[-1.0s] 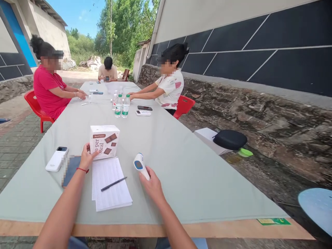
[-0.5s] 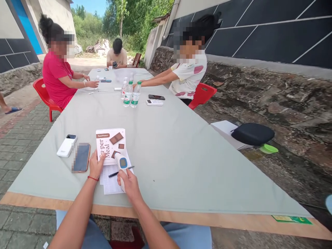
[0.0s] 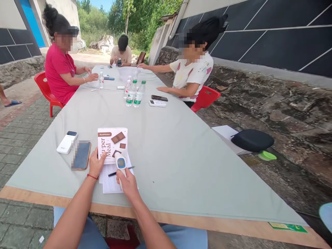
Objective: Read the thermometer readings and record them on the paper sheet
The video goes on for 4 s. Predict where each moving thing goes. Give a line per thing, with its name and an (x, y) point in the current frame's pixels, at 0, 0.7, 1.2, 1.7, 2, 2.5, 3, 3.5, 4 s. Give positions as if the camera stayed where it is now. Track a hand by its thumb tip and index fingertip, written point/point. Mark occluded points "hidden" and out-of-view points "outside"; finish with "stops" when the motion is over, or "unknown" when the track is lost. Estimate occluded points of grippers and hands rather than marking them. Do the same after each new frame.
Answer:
white Super Meal box: (113, 145) (113, 145) (116, 126) (116, 130) stops
white and blue infrared thermometer: (121, 167) (129, 170) (170, 184) (155, 162) (153, 163) (157, 168) stops
black pen: (116, 173) (116, 173) (116, 173) (116, 173) (116, 173) (122, 168) (215, 189) (218, 202) (194, 178)
left hand: (105, 152)/(104, 149) (108, 153)/(103, 148) (110, 134)/(105, 129) (107, 148)/(95, 135) (118, 192)/(113, 168) (115, 186)/(112, 167) (163, 206)/(149, 178) (162, 227)/(165, 210) (173, 210)/(157, 180)
right hand: (118, 169)/(118, 176) (125, 175)/(122, 179) (162, 194)/(152, 194) (153, 170)/(157, 162) (150, 169)/(151, 162) (133, 171)/(131, 171) (182, 173)/(185, 175) (195, 177)/(194, 172) (185, 169)/(183, 165)

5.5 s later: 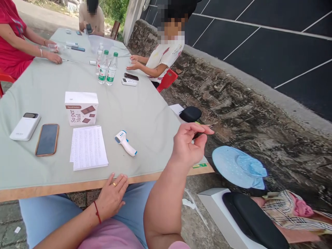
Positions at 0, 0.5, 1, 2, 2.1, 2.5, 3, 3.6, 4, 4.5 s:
black pen: (198, 135) (129, 151) (115, 161) stops
left hand: (126, 203)/(130, 184) (95, 176)/(100, 170) (99, 173)/(101, 166) stops
right hand: (184, 136)/(179, 131) (118, 149)/(117, 149) (105, 161)/(106, 163) stops

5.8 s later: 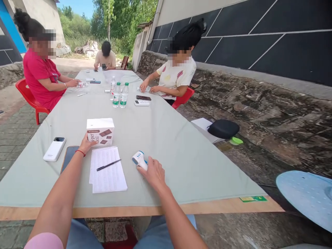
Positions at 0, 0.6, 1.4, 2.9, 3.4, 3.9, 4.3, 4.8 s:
white Super Meal box: (100, 132) (104, 145) (106, 145) (100, 132) stops
white and blue infrared thermometer: (141, 162) (123, 155) (115, 151) (150, 172) (155, 176) stops
black pen: (109, 165) (109, 165) (109, 165) (109, 165) (109, 165) (146, 178) (137, 187) (137, 188)
left hand: (100, 141)/(94, 132) (99, 152)/(96, 148) (101, 153)/(97, 149) (97, 139)/(93, 135) (102, 167)/(100, 158) (123, 203)/(123, 191) stops
right hand: (140, 166)/(145, 158) (119, 159)/(119, 163) (111, 155)/(112, 159) (152, 179)/(152, 171) (123, 165)/(119, 161) (133, 177)/(134, 178) (127, 187)/(128, 187) (127, 187)/(127, 189)

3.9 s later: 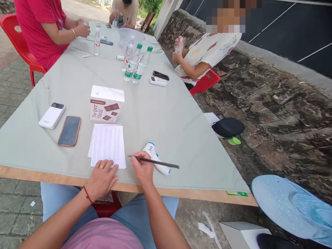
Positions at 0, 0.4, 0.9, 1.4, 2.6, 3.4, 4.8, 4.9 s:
white and blue infrared thermometer: (155, 158) (155, 158) (155, 158) (155, 158) (155, 158) (155, 158) (146, 152) (146, 151)
black pen: (154, 161) (138, 166) (136, 167) (136, 167) (138, 168) (138, 168) (109, 142) (109, 142)
right hand: (132, 155)/(132, 156) (123, 163)/(123, 163) (122, 163)/(122, 165) (122, 164)/(122, 166) (123, 164)/(123, 166) (124, 164)/(123, 165) (147, 157)/(150, 151) (147, 157)/(150, 150)

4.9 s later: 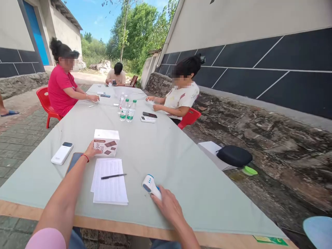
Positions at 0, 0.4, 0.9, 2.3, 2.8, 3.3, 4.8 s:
white Super Meal box: (106, 143) (105, 149) (109, 155) (109, 155) (109, 143) (107, 139) (112, 140)
white and blue infrared thermometer: (153, 187) (144, 179) (122, 169) (120, 162) (151, 195) (147, 186) (152, 185)
black pen: (114, 176) (114, 176) (114, 176) (114, 176) (114, 176) (114, 176) (143, 203)
left hand: (105, 151)/(101, 142) (100, 155)/(98, 151) (102, 162)/(98, 155) (102, 163)/(98, 155) (102, 152)/(99, 146) (100, 150)/(92, 143) (114, 208)/(122, 203)
right hand: (155, 195)/(157, 187) (139, 182)/(137, 182) (118, 172)/(119, 180) (115, 166)/(115, 170) (143, 200)/(142, 206) (145, 195)/(146, 187) (129, 201)/(129, 201)

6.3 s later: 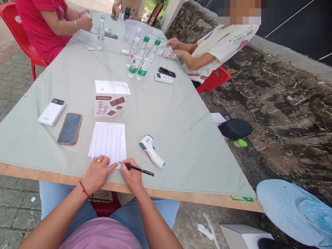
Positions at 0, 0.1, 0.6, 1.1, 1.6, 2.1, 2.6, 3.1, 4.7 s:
black pen: (137, 168) (137, 168) (136, 169) (136, 169) (138, 168) (137, 168) (137, 168) (139, 168) (110, 141)
left hand: (109, 167)/(117, 164) (109, 167)/(117, 163) (109, 168)/(117, 164) (109, 168)/(117, 163) (108, 167)/(117, 163) (108, 167)/(117, 163) (108, 167)/(117, 163) (109, 167)/(117, 163) (99, 117)/(89, 105)
right hand: (123, 164)/(122, 166) (123, 164)/(123, 167) (122, 164)/(122, 167) (122, 164)/(122, 167) (123, 163)/(123, 166) (123, 163)/(123, 166) (123, 164)/(123, 166) (124, 164)/(123, 166) (124, 146)/(125, 138)

